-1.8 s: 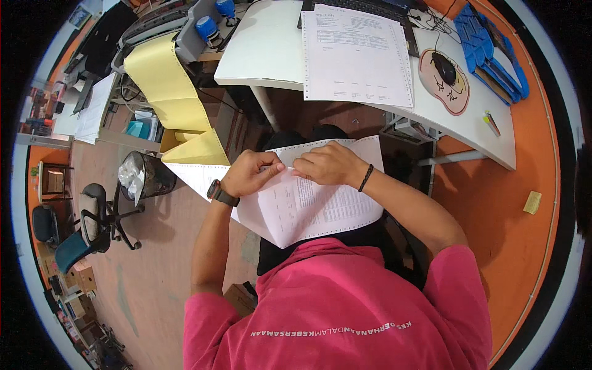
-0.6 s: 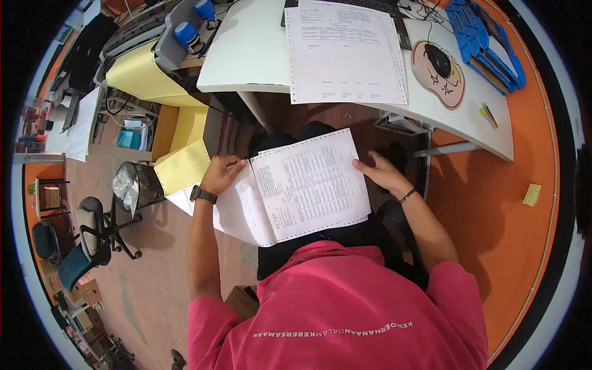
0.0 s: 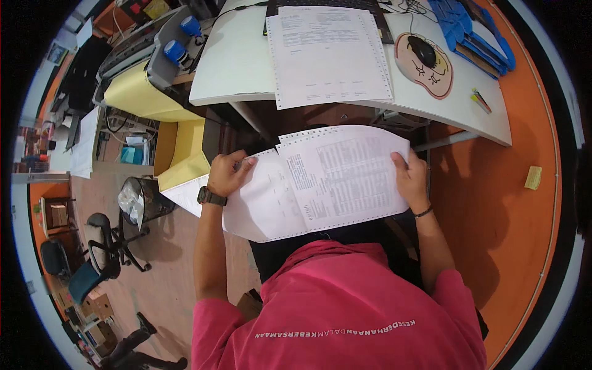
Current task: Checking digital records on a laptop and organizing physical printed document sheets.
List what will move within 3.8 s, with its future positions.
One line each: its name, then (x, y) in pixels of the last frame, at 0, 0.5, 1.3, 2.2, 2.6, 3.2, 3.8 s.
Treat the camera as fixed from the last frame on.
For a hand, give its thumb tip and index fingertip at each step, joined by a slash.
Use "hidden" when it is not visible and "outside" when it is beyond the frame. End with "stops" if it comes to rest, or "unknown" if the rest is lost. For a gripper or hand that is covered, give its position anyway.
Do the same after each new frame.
pink printed multipart form set: (347, 178) (487, 142) (498, 145) (382, 60) (380, 13) (346, 26) (353, 12)
pink printed multipart form set: (254, 199) (123, 225) (278, 225) (271, 169) stops
left hand: (255, 160)/(243, 167) (96, 258)/(86, 265) (238, 147)/(239, 147) (294, 61)/(293, 49) outside outside outside
right hand: (392, 153)/(394, 145) (521, 187)/(518, 177) (531, 205)/(528, 188) (443, 130)/(448, 115) (401, 50)/(411, 37) (400, 29)/(400, 25) (407, 31)/(402, 27)

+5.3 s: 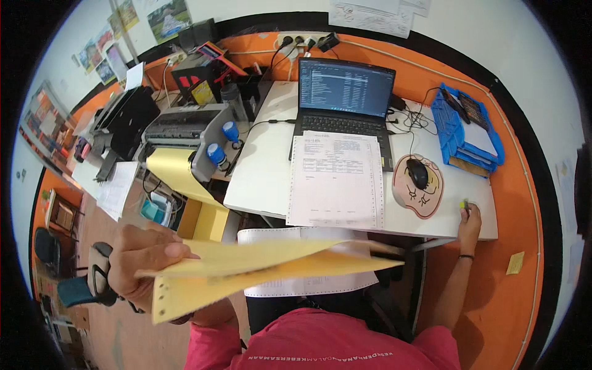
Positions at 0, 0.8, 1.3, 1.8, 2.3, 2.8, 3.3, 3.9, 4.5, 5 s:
small green and silver stapler: (465, 207) (349, 249) (344, 239) (334, 244) (390, 232) (444, 214) (448, 213) stops
pink printed multipart form set: (268, 266) (306, 245) (303, 259) (307, 257) (335, 245) (339, 180) stops
pink printed multipart form set: (278, 285) (278, 285) (278, 285) (278, 285) (278, 285) (278, 285) (278, 273) (247, 284) (263, 279) (261, 271)
pink form sheet with short printout: (342, 281) (342, 281) (342, 281) (342, 281) (342, 281) (342, 281) (328, 263) (314, 277) (332, 279) (353, 262)
left hand: (192, 257)/(185, 247) (300, 246)/(295, 243) (293, 235)/(293, 228) (305, 238)/(305, 231) (316, 214)/(314, 206) (298, 158)/(295, 149) (280, 239)/(276, 231) (291, 247)/(288, 243) (310, 245)/(306, 247) (303, 235)/(300, 235)
right hand: (463, 211)/(466, 204) (324, 251)/(328, 232) (320, 252)/(331, 222) (315, 262)/(324, 228) (366, 246)/(387, 210) (436, 215)/(444, 200) (351, 271)/(345, 268) (304, 247)/(314, 245) (327, 253)/(338, 247) (394, 252)/(389, 258)

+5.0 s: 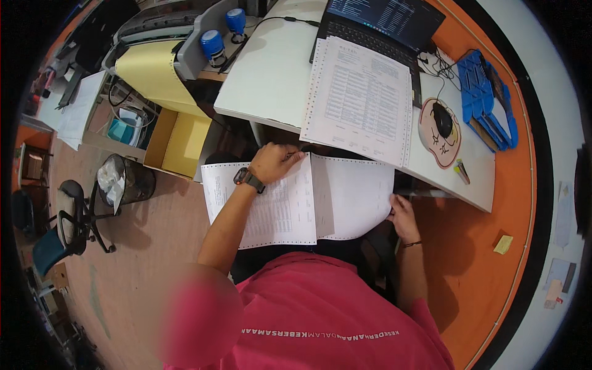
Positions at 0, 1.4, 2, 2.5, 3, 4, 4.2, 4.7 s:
pink printed multipart form set: (268, 205) (170, 251) (279, 284) (331, 245) (330, 235) (312, 204) (317, 203) (378, 213)
pink form sheet with short printout: (353, 196) (295, 188) (301, 160) stops
pink form sheet with small table: hidden hidden (215, 209) (253, 218) (252, 228) (223, 202) (228, 199) (283, 204)
left hand: (304, 156)/(297, 156) (103, 264)/(106, 253) (276, 185)/(271, 182) (261, 182)/(256, 179) (271, 192)/(273, 186) (241, 155)/(233, 160) (248, 156)/(241, 157) (331, 166)/(322, 165)
right hand: (395, 194)/(388, 198) (359, 184)/(350, 187) (296, 238)/(297, 214) (365, 197)/(378, 183) (283, 195)/(289, 185) (337, 176)/(342, 175) (339, 179)/(333, 185) (417, 201)/(414, 201)

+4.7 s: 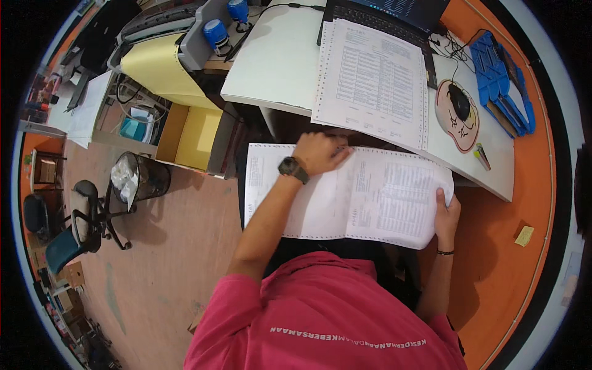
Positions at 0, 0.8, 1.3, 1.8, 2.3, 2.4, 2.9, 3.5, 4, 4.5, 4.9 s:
pink printed multipart form set: (400, 197) (481, 215) (474, 189) (502, 220) (461, 152) (448, 126) (457, 93) (468, 191) (354, 198) (323, 207) (270, 195)
pink form sheet with short printout: (317, 146) (317, 146) (317, 146) (317, 146) (317, 146) (317, 146) (317, 146) (351, 193) (311, 196) (280, 204) hidden
pink form sheet with small table: (301, 194) (280, 195) (303, 109) (370, 90) stops
left hand: (348, 152)/(339, 151) (302, 147)/(296, 148) (391, 98)/(366, 76) (433, 202)/(455, 176) (445, 78)/(447, 77) (441, 43)/(445, 49) (323, 93)/(304, 60) (358, 168)/(348, 134) (306, 180)/(305, 173) (273, 207)/(277, 194) (215, 200)/(209, 184)
right hand: (438, 189)/(435, 189) (514, 246)/(511, 238) (510, 230)/(506, 217) (507, 252)/(502, 229) (489, 193)/(488, 169) (494, 184)/(499, 159) (479, 124)/(482, 116) (482, 225)/(484, 215) (367, 216)/(374, 206) (339, 227)/(365, 194) (332, 197)/(338, 179)

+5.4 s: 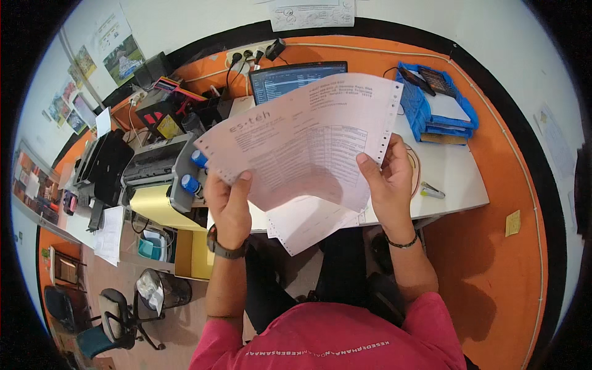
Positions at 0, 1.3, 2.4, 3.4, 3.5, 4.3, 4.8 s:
small green and silver stapler: (432, 191) (432, 191) (429, 194) (336, 227) (334, 229) (427, 190) (432, 191)
pink printed multipart form set: (305, 143) (336, 161) (289, 259) (315, 238) (315, 238) (305, 193) (307, 191)
pink form sheet with small table: (310, 224) (310, 224) (310, 224) (310, 224) (310, 224) (310, 224) (294, 236)
stack of perforated printed forms: (347, 171) (347, 171) (347, 171) (347, 171) (347, 171) (347, 171) (301, 183)
left hand: (244, 173)/(239, 155) (277, 136)/(284, 135) (232, 225)/(233, 225) (302, 234)/(304, 224) (306, 235)/(308, 225) (261, 167)/(252, 159) (271, 194)/(255, 185)
right hand: (359, 156)/(369, 137) (379, 162)/(386, 151) (423, 200)/(430, 183) (320, 254)/(323, 212) (321, 251)/(323, 216) (419, 196)/(427, 182) (346, 184)/(363, 175)

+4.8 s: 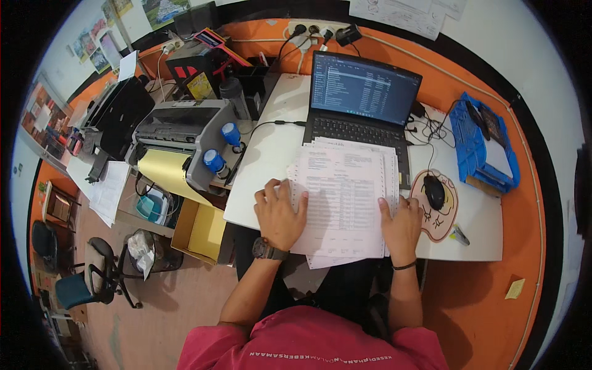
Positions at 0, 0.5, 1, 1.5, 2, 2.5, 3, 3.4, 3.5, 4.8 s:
pink printed multipart form set: (340, 202) (337, 200) (352, 196) (399, 145) (376, 182) (377, 175) (380, 170) (389, 168) (381, 177) (359, 166)
stack of perforated printed forms: (344, 199) (323, 197) (356, 211) (462, 231) (411, 252) (392, 208) (430, 198) (480, 202) (469, 209) (354, 176)
left hand: (301, 195)/(285, 181) (297, 179)/(280, 161) (299, 185)/(299, 142) (335, 160)/(330, 120) (315, 154)/(301, 118) (316, 153)/(317, 120) (324, 154)/(325, 140) (322, 157)/(323, 129) (319, 165)/(305, 129) (308, 157)/(313, 160)
right hand: (382, 204)/(399, 199) (377, 201)/(380, 193) (402, 194)/(404, 167) (419, 179)/(434, 155) (428, 183)/(445, 166) (415, 193)/(424, 177) (412, 197)/(424, 178) (422, 199)/(440, 180) (413, 198)/(427, 185) (398, 177)/(400, 172)

